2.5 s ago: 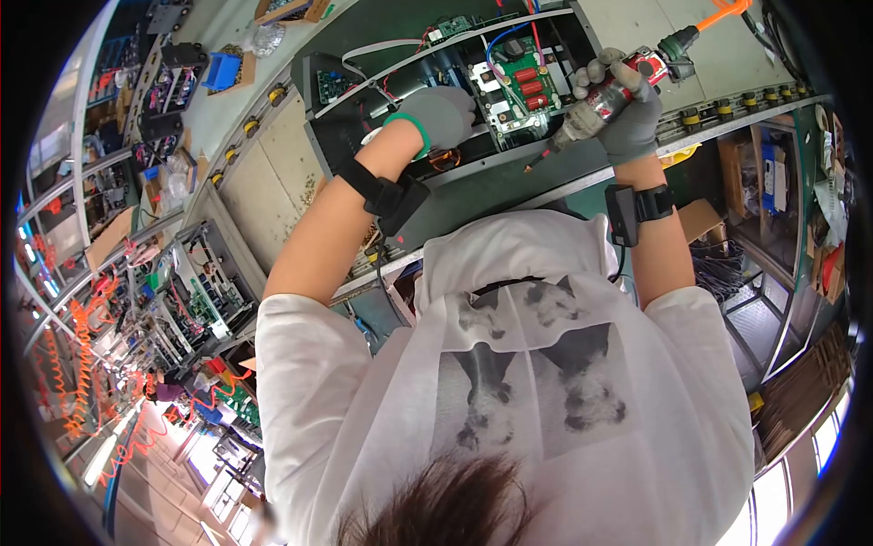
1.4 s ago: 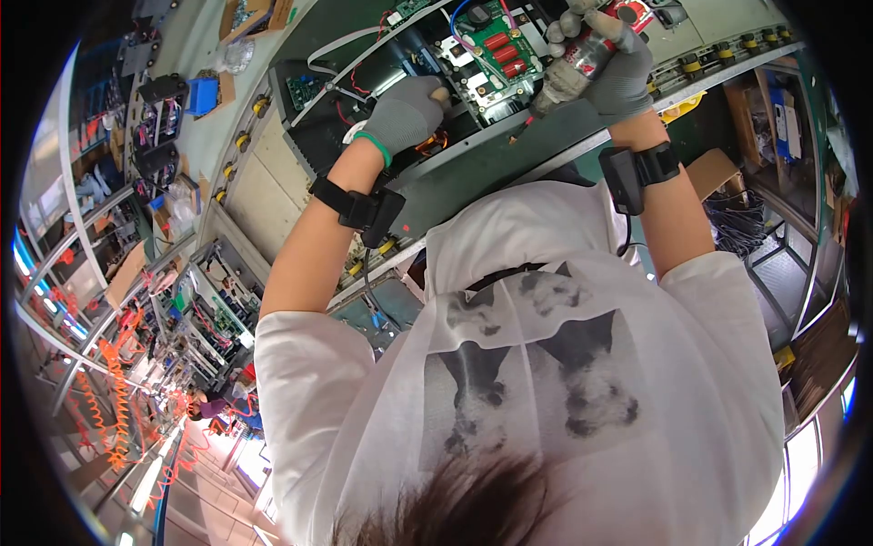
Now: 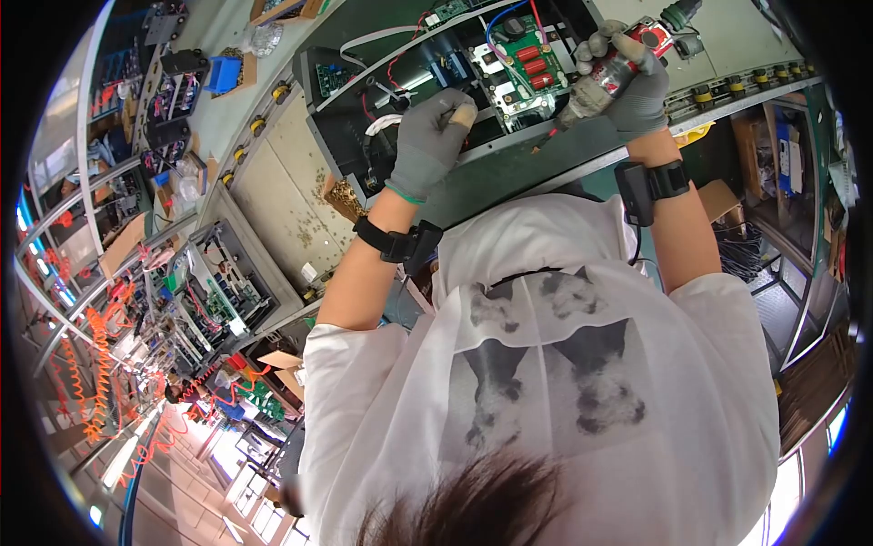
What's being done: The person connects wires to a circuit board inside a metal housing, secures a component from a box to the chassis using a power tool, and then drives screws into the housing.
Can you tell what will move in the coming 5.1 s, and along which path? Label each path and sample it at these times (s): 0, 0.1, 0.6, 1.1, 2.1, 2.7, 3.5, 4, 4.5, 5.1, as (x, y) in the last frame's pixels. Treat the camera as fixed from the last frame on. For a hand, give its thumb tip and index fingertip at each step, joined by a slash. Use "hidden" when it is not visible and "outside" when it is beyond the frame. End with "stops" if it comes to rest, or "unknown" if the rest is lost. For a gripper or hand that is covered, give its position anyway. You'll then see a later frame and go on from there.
red pneumatic screwdriver: (611, 78) (611, 76) (612, 75) (611, 74) (646, 111) (637, 135) hidden hidden hidden hidden
gray wire with ring terminal: hidden hidden (472, 98) (475, 104) (466, 98) (427, 97) (442, 129) (442, 143) (442, 138) (455, 125)
left hand: (469, 112)/(471, 108) (469, 111)/(469, 108) (451, 112)/(460, 94) (449, 113)/(459, 104) (462, 110)/(458, 89) (446, 118)/(455, 129) (428, 138)/(435, 119) (423, 158)/(438, 141) (411, 160)/(436, 138) (434, 139)/(445, 130)
right hand: (623, 43)/(605, 34) (624, 43)/(606, 34) (621, 39)/(607, 36) (617, 39)/(606, 36) (643, 82)/(630, 76) (655, 97)/(657, 91) (443, 116)/(450, 149) (464, 143)/(479, 148) (461, 136)/(463, 153) (472, 123)/(468, 128)

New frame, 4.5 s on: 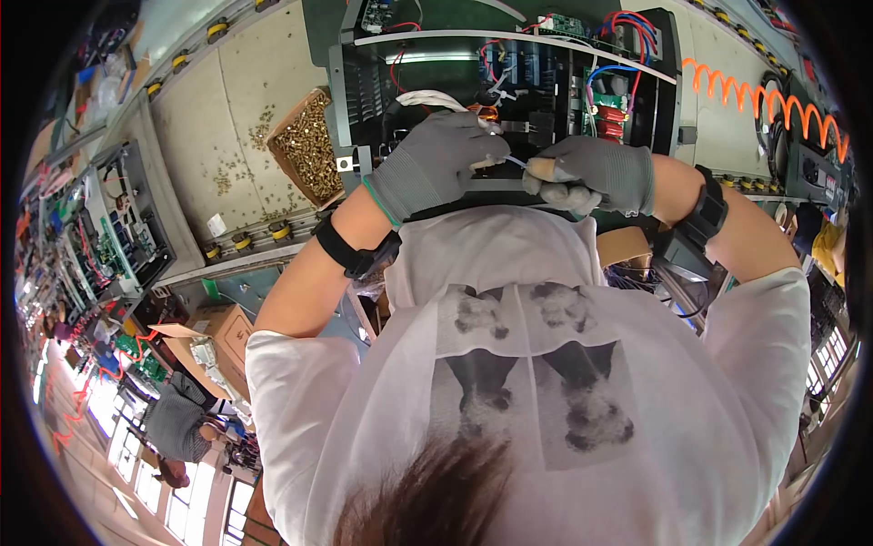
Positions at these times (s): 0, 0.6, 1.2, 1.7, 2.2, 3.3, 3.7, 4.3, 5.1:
red pneumatic screwdriver: hidden hidden hidden hidden (624, 201) (604, 186) (674, 196) (739, 232) (698, 209)
gray wire with ring terminal: (516, 161) (526, 149) (509, 164) (508, 145) (539, 146) (529, 119) (545, 143) hidden hidden
left hand: (456, 161)/(502, 153) (504, 156)/(515, 149) (478, 165)/(504, 160) (480, 158)/(498, 159) (514, 160)/(518, 157) (515, 159)/(512, 151) (525, 156)/(526, 152) (520, 158)/(523, 153) (516, 160)/(521, 152)
right hand: (544, 173)/(541, 193) (542, 155)/(530, 155) (524, 156)/(522, 185) (530, 163)/(535, 153) (704, 184)/(701, 169) (594, 160)/(613, 138) (652, 194)/(657, 175) (710, 180)/(731, 167) (654, 165)/(666, 154)

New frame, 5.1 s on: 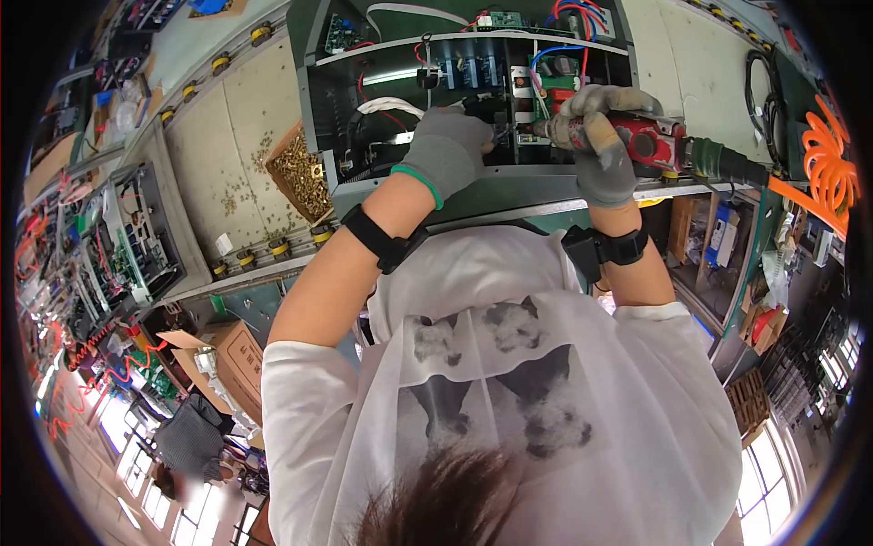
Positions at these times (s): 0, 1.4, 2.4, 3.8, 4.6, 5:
red pneumatic screwdriver: (630, 138) (504, 168) (702, 223) (672, 139) (719, 115) (709, 127)
gray wire with ring terminal: (430, 97) (430, 97) (430, 97) (430, 97) (475, 90) (468, 101)
left hand: (473, 154)/(480, 146) (487, 137)/(482, 133) (492, 164)/(507, 140) (450, 94)/(477, 103) (451, 87)/(472, 76) (439, 99)/(473, 91)
right hand: (588, 117)/(601, 105) (522, 110)/(532, 94) (696, 147)/(722, 119) (694, 120)/(705, 68) (724, 105)/(725, 82) (718, 120)/(716, 100)

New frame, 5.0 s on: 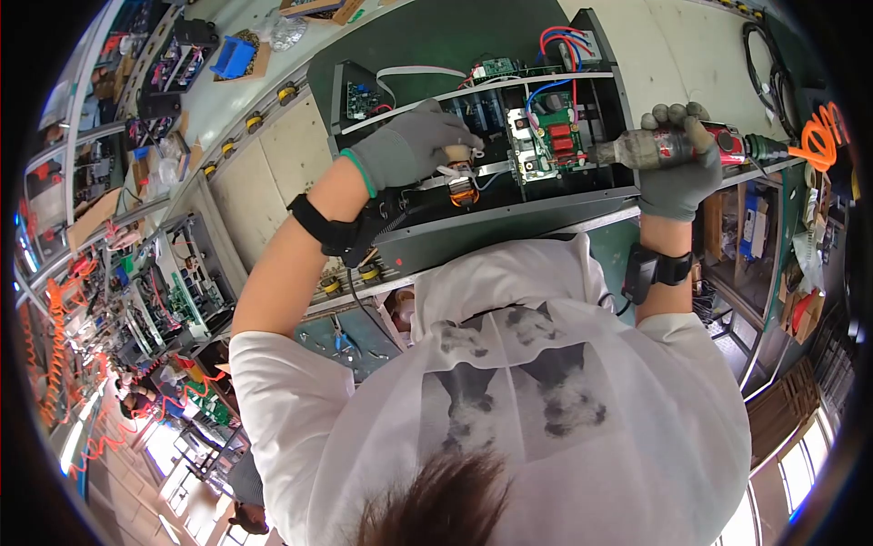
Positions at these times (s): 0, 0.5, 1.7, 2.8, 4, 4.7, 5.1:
red pneumatic screwdriver: (668, 147) (664, 153) (658, 155) (622, 91) (542, 77) (539, 105) (597, 98)
gray wire with ring terminal: (473, 152) hidden (489, 129) (498, 129) hidden hidden hidden
left hand: (447, 156)/(475, 144) (471, 144)/(457, 145) (475, 129)/(468, 133) (478, 141)/(475, 128) (470, 148)/(487, 128) (473, 144)/(483, 132) (465, 145)/(472, 125)
right hand: (694, 128)/(692, 107) (683, 129)/(676, 116) (672, 133)/(659, 117) (633, 79)/(624, 48) (496, 102)/(496, 74) (496, 105)/(498, 85) (577, 80)/(584, 47)

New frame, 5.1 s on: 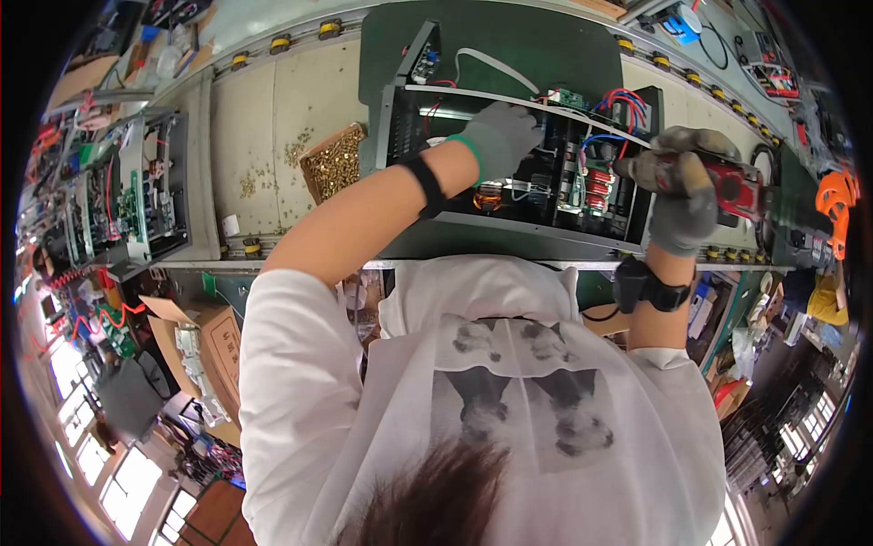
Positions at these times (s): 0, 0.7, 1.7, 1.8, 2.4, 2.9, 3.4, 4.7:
red pneumatic screwdriver: (689, 177) (671, 122) (673, 257) (677, 269) (665, 284) (596, 246) (460, 231) (383, 204)
dark metal housing with circuit boards: (516, 157) (523, 148) (525, 132) (537, 135) (669, 173) (781, 231) stops
dark green pallet: (491, 134) (491, 134) (491, 134) (506, 133) (613, 158) (738, 208) stops
silver metal chassis with green circuit board: (139, 188) (139, 188) (139, 188) (139, 188) (139, 188) (139, 188) (139, 188) (164, 183)
gray translucent pallet: (198, 177) (198, 177) (198, 177) (198, 177) (198, 177) (198, 177) (198, 177) (218, 182)
left hand: (516, 154)/(528, 139) (391, 122)/(376, 111) (379, 169)/(369, 156) (389, 169)/(378, 154) (577, 202)/(576, 150) (366, 256)/(345, 238) (149, 289)/(141, 285) (144, 261)/(138, 248)
right hand: (682, 158)/(697, 139) (658, 126)/(660, 124) (647, 243)/(666, 233) (651, 254)/(670, 241) (649, 272)/(665, 256) (573, 260)/(575, 238) (436, 248)/(441, 221) (370, 234)/(377, 210)

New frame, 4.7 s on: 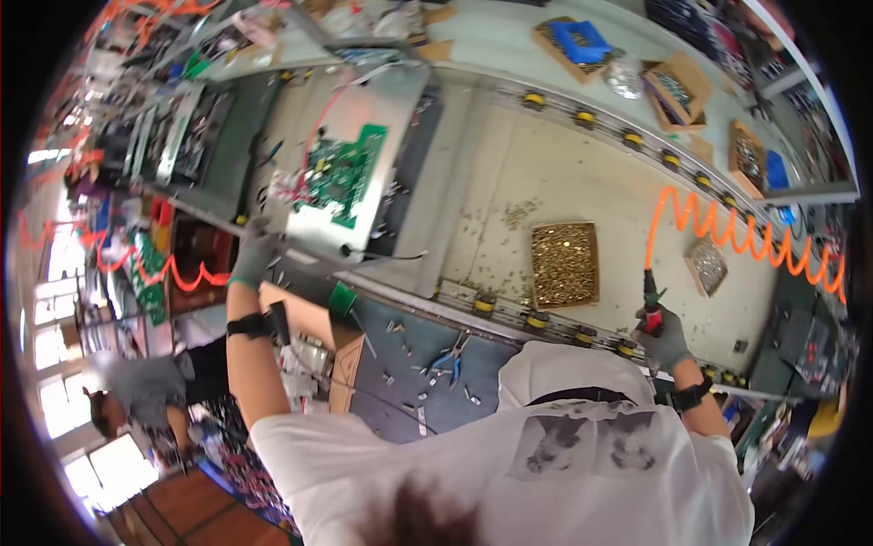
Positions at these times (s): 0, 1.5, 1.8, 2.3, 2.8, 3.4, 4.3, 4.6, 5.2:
red pneumatic screwdriver: (652, 317) (718, 408) (718, 404) (720, 402) (724, 401) (724, 398) (727, 401) (725, 398) (747, 447)
silver metal chassis with green circuit board: (357, 164) (723, 297) stops
gray translucent pallet: (409, 198) (672, 275) (680, 275) (693, 278) stops
white circuit breaker: (284, 187) (704, 324) (707, 321) (743, 376) (761, 373) (742, 379) (742, 390) (734, 384) (746, 396)
left hand: (275, 236)/(268, 216) (666, 334)/(684, 299) (675, 342)/(696, 312) (728, 363)/(749, 349) (746, 365)/(764, 347) (730, 371)/(743, 364) (739, 395)/(737, 374) (715, 388)/(736, 370) (716, 443)/(748, 411)
right hand: (633, 335)/(641, 318) (749, 396)/(736, 382) (745, 394)/(736, 381) (744, 393)/(736, 380) (745, 391)/(731, 386) (742, 387)/(729, 385) (719, 393)/(732, 386) (717, 392)/(727, 384) (752, 474)/(764, 438)

